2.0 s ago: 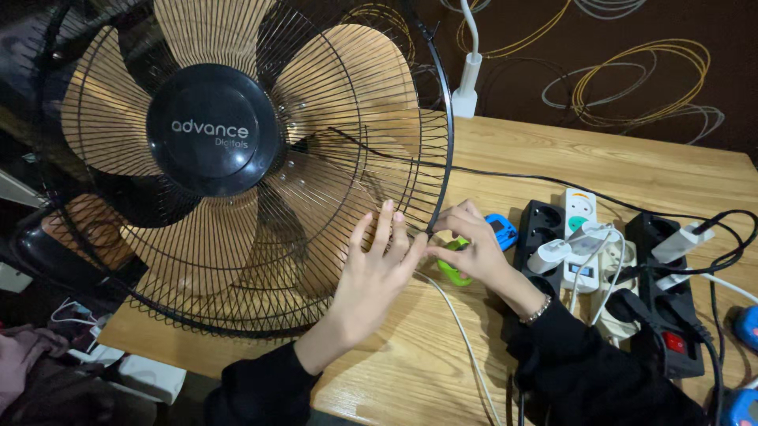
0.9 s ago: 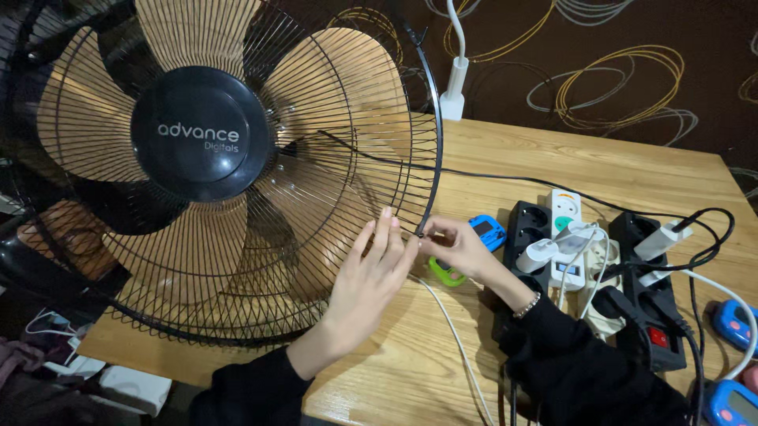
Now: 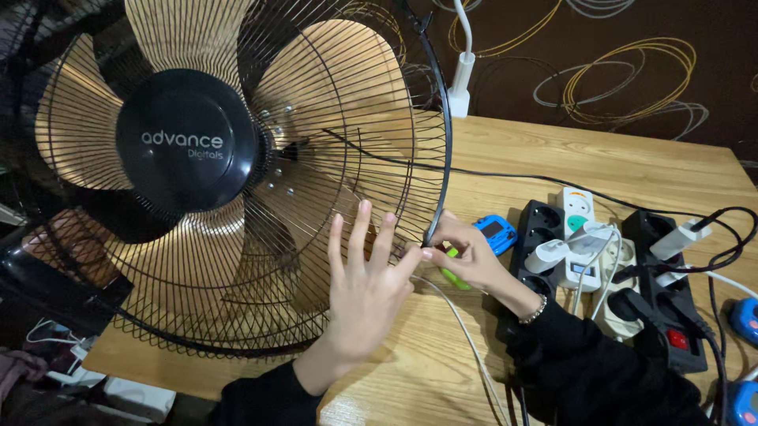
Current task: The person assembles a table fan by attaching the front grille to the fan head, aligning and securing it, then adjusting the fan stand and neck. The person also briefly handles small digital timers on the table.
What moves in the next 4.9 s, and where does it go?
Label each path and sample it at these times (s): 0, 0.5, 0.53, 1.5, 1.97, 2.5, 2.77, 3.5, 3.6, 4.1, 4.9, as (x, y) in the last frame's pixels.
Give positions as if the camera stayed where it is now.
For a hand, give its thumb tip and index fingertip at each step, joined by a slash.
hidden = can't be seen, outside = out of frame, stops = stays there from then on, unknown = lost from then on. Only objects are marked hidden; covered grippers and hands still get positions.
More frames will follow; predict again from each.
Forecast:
black table fan with bronze blades and wire grille: (211, 154) (206, 157) (205, 157) (232, 166) (228, 176) (234, 177) (233, 170) (230, 171) (232, 172) stops
left hand: (406, 274)/(413, 251) (404, 273)/(408, 251) (405, 274)/(408, 250) (394, 302)/(407, 275) (400, 330)/(400, 302) (414, 207)/(408, 187) (455, 184)/(454, 158) (461, 152)/(445, 111) (460, 152)/(445, 111) (466, 152)/(448, 118) (474, 157)/(453, 121)
right hand: (423, 257)/(427, 251) (420, 263)/(436, 253) (420, 263)/(436, 253) (451, 208)/(449, 205) (463, 165)/(455, 157) (461, 189)/(460, 178) (462, 195)/(459, 181) (468, 203)/(476, 179) (468, 204)/(474, 181) (468, 205)/(472, 184) (472, 202)/(476, 191)

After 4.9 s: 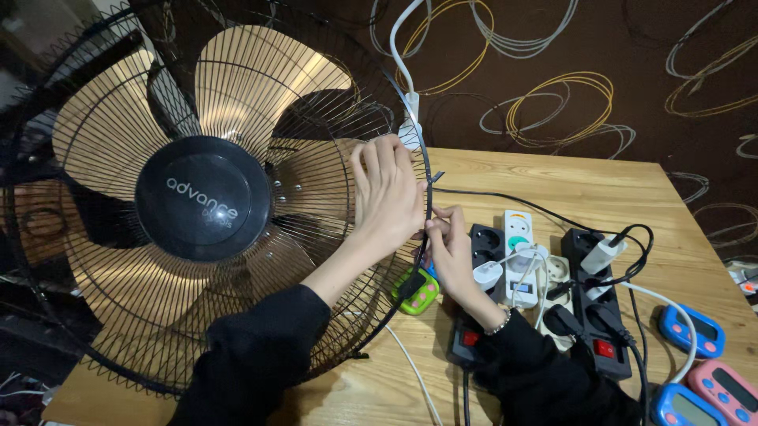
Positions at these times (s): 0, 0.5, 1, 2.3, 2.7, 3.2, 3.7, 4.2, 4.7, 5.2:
left hand: (425, 185)/(405, 156) (413, 157)/(412, 145) (433, 152)/(420, 143) (449, 152)/(431, 148) (447, 157)/(428, 147) (446, 154)/(425, 147) (456, 162)/(432, 152) (453, 149)/(427, 149) (446, 149)/(428, 155) (450, 158)/(434, 161)
right hand: (430, 223)/(433, 214) (425, 218)/(434, 204) (424, 219)/(434, 203) (412, 244)/(423, 202) (424, 241)/(421, 203) (420, 237)/(437, 193) (428, 235)/(432, 191) (430, 233)/(430, 194) (456, 207)/(442, 186) (457, 177)/(442, 178)

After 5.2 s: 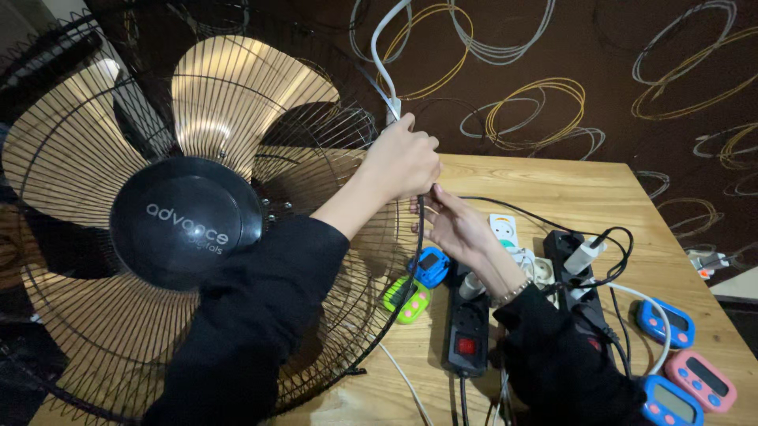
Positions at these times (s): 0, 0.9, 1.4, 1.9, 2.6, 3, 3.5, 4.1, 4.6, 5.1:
left hand: (434, 170)/(418, 174) (437, 177)/(421, 178) (439, 171)/(421, 175) (449, 170)/(436, 160) (334, 399)/(340, 355) (332, 394)/(338, 353) (337, 390)/(341, 345) (350, 376)/(346, 336) stops
right hand: (442, 188)/(426, 190) (433, 190)/(430, 193) (423, 202)/(421, 191) (422, 191)/(422, 185) (419, 203)/(416, 186) (397, 318)/(391, 308) (391, 362)/(371, 350) (390, 366)/(375, 348) (389, 366)/(378, 352) (370, 373)/(380, 361)

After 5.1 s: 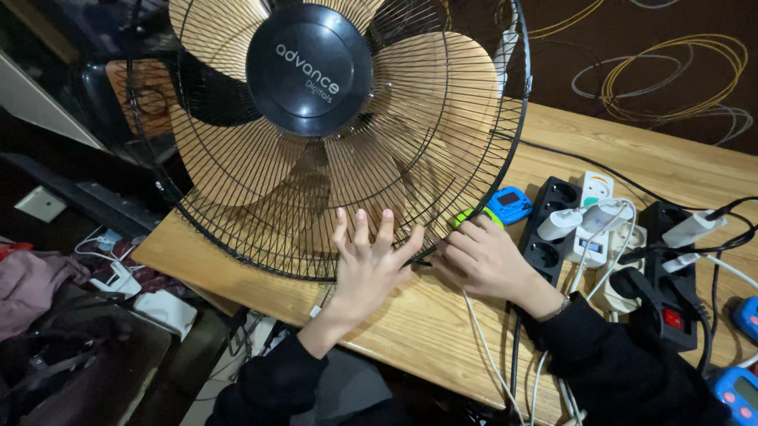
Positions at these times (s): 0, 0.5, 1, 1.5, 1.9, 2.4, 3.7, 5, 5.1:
left hand: (411, 265)/(417, 229) (408, 261)/(419, 228) (408, 260)/(419, 229) (419, 259)/(419, 223) (389, 240)/(416, 222) (412, 249)/(417, 220) (407, 246)/(421, 229) (418, 262)/(427, 234) (405, 268)/(407, 237)
right hand: (435, 263)/(448, 253) (435, 264)/(449, 257) (439, 263)/(451, 254) (438, 258)/(471, 219) (436, 258)/(461, 217) (435, 258)/(437, 195) (429, 253)/(421, 201) (435, 248)/(416, 200) (432, 256)/(422, 198)

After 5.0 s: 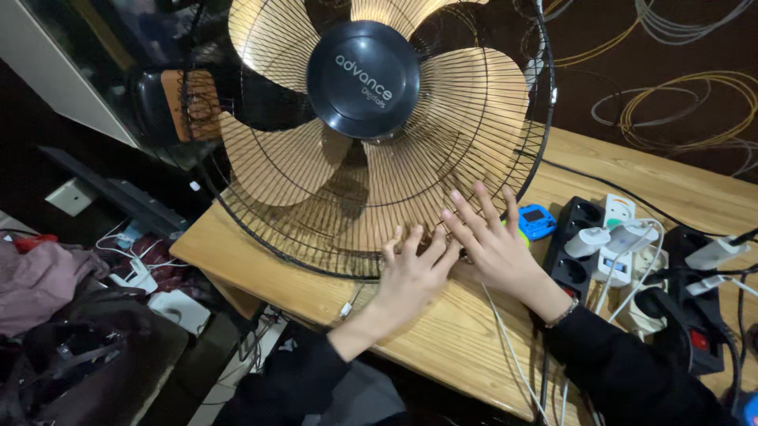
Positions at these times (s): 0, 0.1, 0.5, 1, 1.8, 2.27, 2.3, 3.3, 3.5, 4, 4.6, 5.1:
black table fan with bronze blades and wire grille: (358, 103) (357, 105) (363, 106) (378, 107) (353, 103) (346, 88) (346, 89) (376, 97) (376, 103) (368, 104) stops
lime green digital timer: (518, 237) (518, 237) (518, 237) (518, 237) (518, 237) (518, 237) (518, 237) hidden hidden (499, 238) (514, 244) (534, 222)
left hand: (442, 270)/(453, 242) (431, 274)/(434, 245) (286, 218)/(203, 185) (331, 223)/(224, 187) (303, 242)/(226, 209) (320, 232)/(272, 190) (322, 231)/(275, 190) (481, 316)/(482, 272) (480, 214)/(493, 180) (485, 199)/(477, 176) (486, 207)/(480, 185) (493, 210)/(484, 189)
right hand: (458, 258)/(444, 210) (455, 265)/(450, 208) (479, 268)/(450, 209) (348, 291)/(322, 252) (363, 265)/(311, 252) (407, 230)/(350, 199) (410, 228)/(353, 197) (495, 228)/(470, 183) (483, 239)/(471, 198) (502, 246)/(497, 214) (518, 256)/(504, 222) (545, 224)/(542, 203)

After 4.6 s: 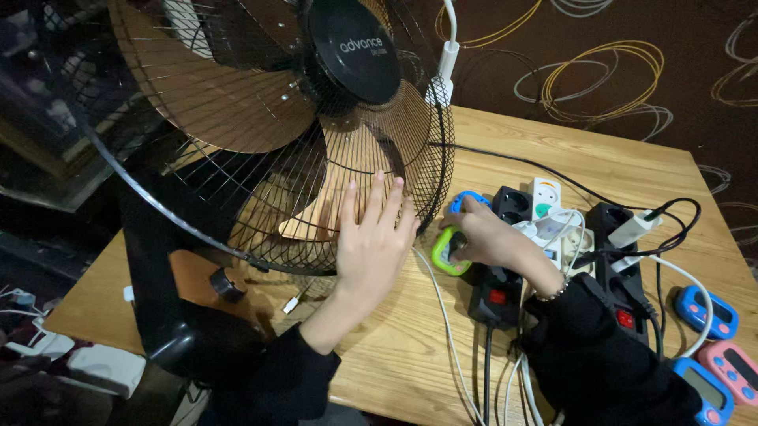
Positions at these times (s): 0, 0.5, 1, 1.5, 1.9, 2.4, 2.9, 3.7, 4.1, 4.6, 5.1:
black table fan with bronze blades and wire grille: (272, 121) (274, 119) (288, 114) (291, 122) stops
lime green digital timer: (451, 251) (466, 230) (551, 143) (514, 164) (520, 159) (519, 153) (518, 157) (517, 156) (518, 156) (509, 162) (512, 165)
left hand: (413, 222)/(403, 200) (421, 225)/(409, 204) (458, 215)/(456, 194) (478, 207)/(475, 192) (502, 172)/(506, 143) (505, 177)/(502, 154) (503, 181)/(502, 161) (502, 179)/(502, 159) (503, 179)/(501, 160) (497, 184)/(496, 168) (477, 229)/(488, 199)
right hand: (457, 262)/(439, 228) (477, 229)/(471, 207) (553, 145)/(560, 129) (521, 161)/(523, 146) (516, 177)/(523, 152) (517, 171)/(530, 145) (516, 172)/(528, 153) (517, 172)/(529, 149) (517, 171)/(528, 152) (515, 173)/(525, 149) (514, 181)/(525, 149)

